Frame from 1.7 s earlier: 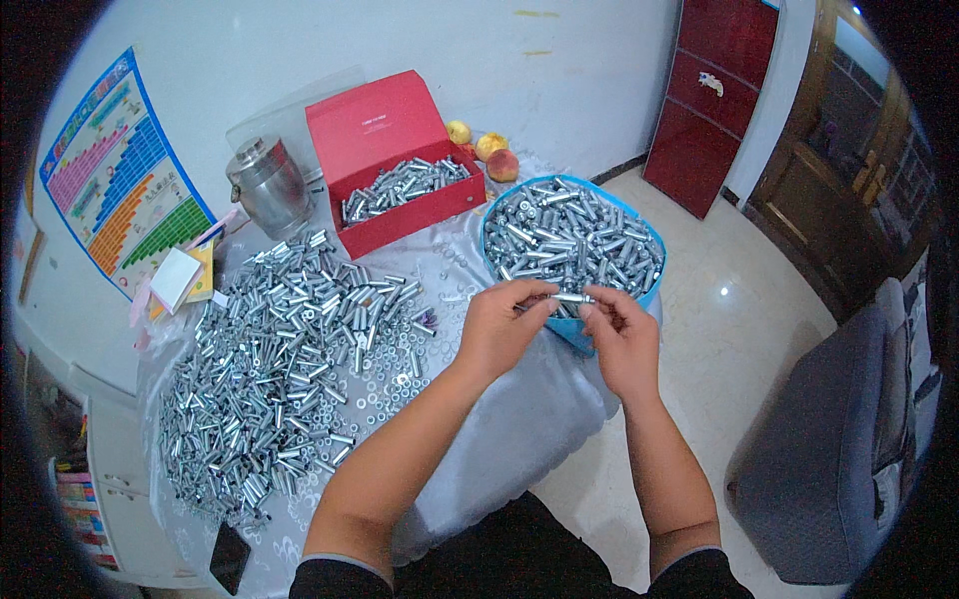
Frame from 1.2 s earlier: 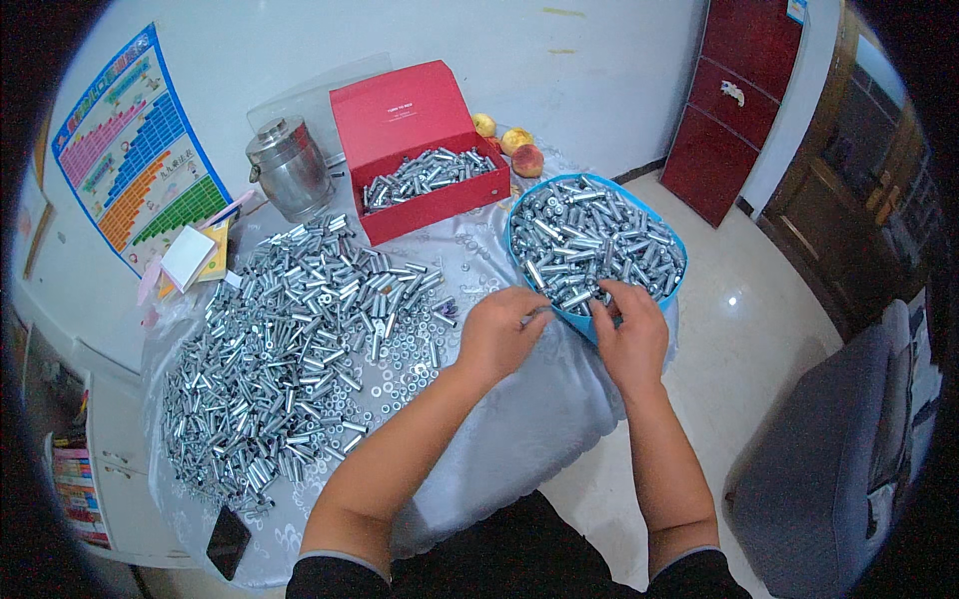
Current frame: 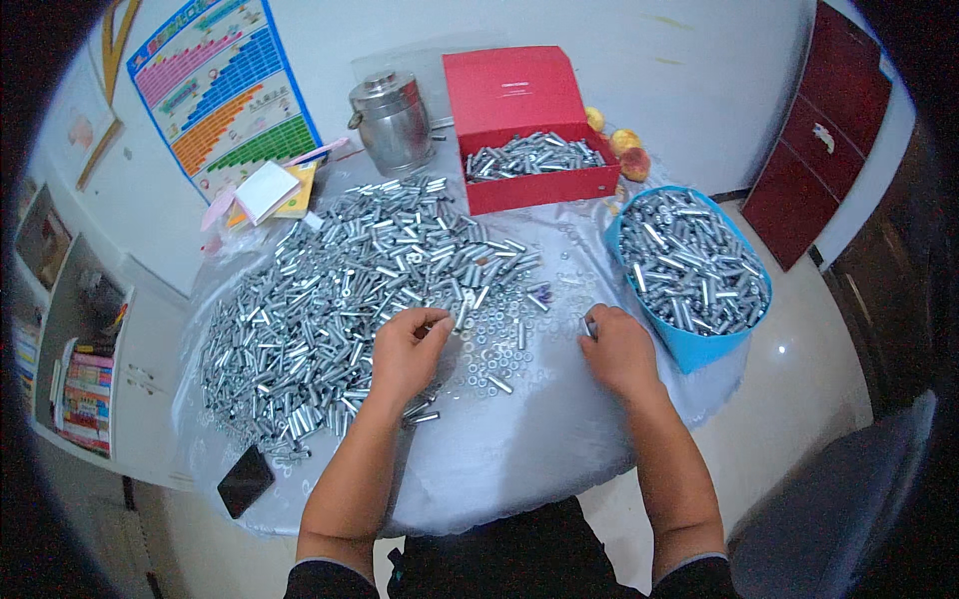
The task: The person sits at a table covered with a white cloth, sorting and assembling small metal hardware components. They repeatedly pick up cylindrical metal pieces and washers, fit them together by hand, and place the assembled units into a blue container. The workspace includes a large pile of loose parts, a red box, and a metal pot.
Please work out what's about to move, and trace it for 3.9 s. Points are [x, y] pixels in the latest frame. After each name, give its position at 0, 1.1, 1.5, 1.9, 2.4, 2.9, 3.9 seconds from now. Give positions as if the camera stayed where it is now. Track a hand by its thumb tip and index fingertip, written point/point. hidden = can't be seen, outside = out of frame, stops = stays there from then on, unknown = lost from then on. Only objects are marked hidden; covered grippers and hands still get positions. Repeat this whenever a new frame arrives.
assembled silver expansion bolt: [587, 325] [717, 295] hidden hidden hidden hidden hidden
silver bolt with cylindrical sleeve: hidden hidden hidden hidden [424, 322] [386, 315] [397, 316]
left hand: [449, 324]/[444, 320] [459, 296]/[464, 295] [407, 325]/[410, 321] [394, 327]/[394, 321] [412, 332]/[408, 318] [376, 321]/[376, 315] [382, 322]/[385, 311]
right hand: [586, 339]/[597, 325] [712, 289]/[725, 278] [548, 299]/[551, 287] [478, 309]/[468, 305] [439, 330]/[439, 321] [424, 334]/[432, 324] [448, 325]/[446, 317]

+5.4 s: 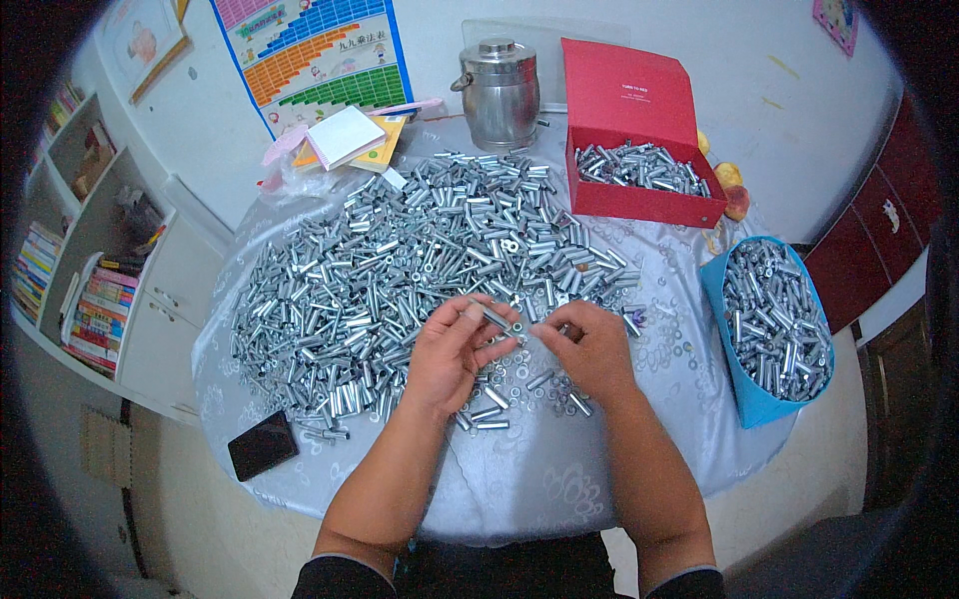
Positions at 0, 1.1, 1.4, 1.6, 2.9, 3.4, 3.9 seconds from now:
silver bolt with cylindrical sleeve: [496, 316] [503, 317] [507, 322] [514, 328] [536, 327] [507, 303] [512, 306]
left hand: [475, 309]/[490, 300] [502, 331]/[500, 305] [507, 340]/[507, 314] [513, 346]/[515, 321] [520, 348]/[522, 328] [490, 319]/[495, 306] [494, 321]/[498, 310]
right hand: [541, 335]/[549, 329] [562, 362]/[560, 352] [563, 369]/[562, 356] [559, 338]/[562, 331] [554, 323]/[556, 322] [534, 355]/[538, 348] [528, 351]/[535, 343]

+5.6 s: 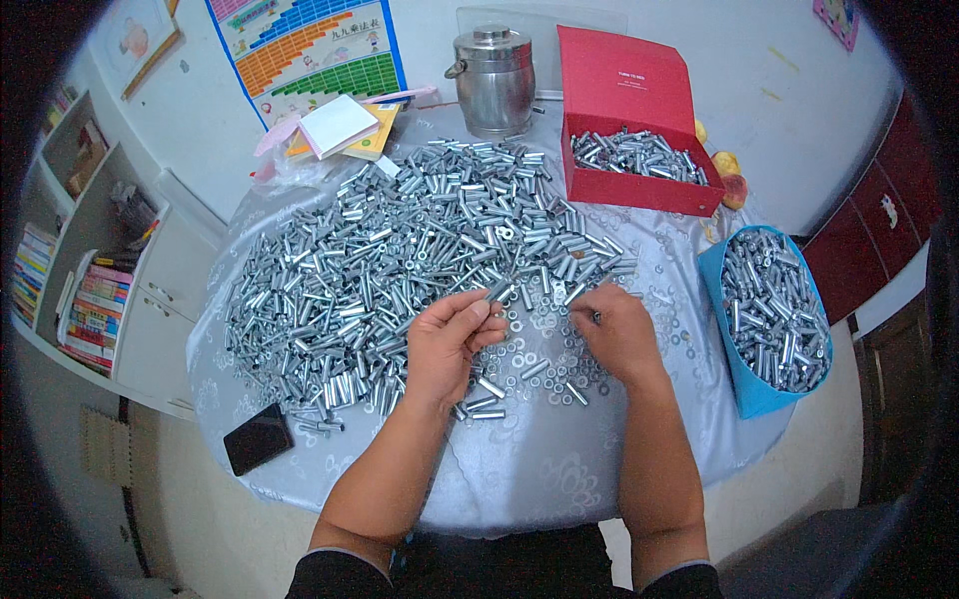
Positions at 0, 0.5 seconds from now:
silver bolt with cylindrical sleeve: [496, 291] [515, 304]
left hand: [480, 306]/[486, 293] [498, 317]/[502, 306]

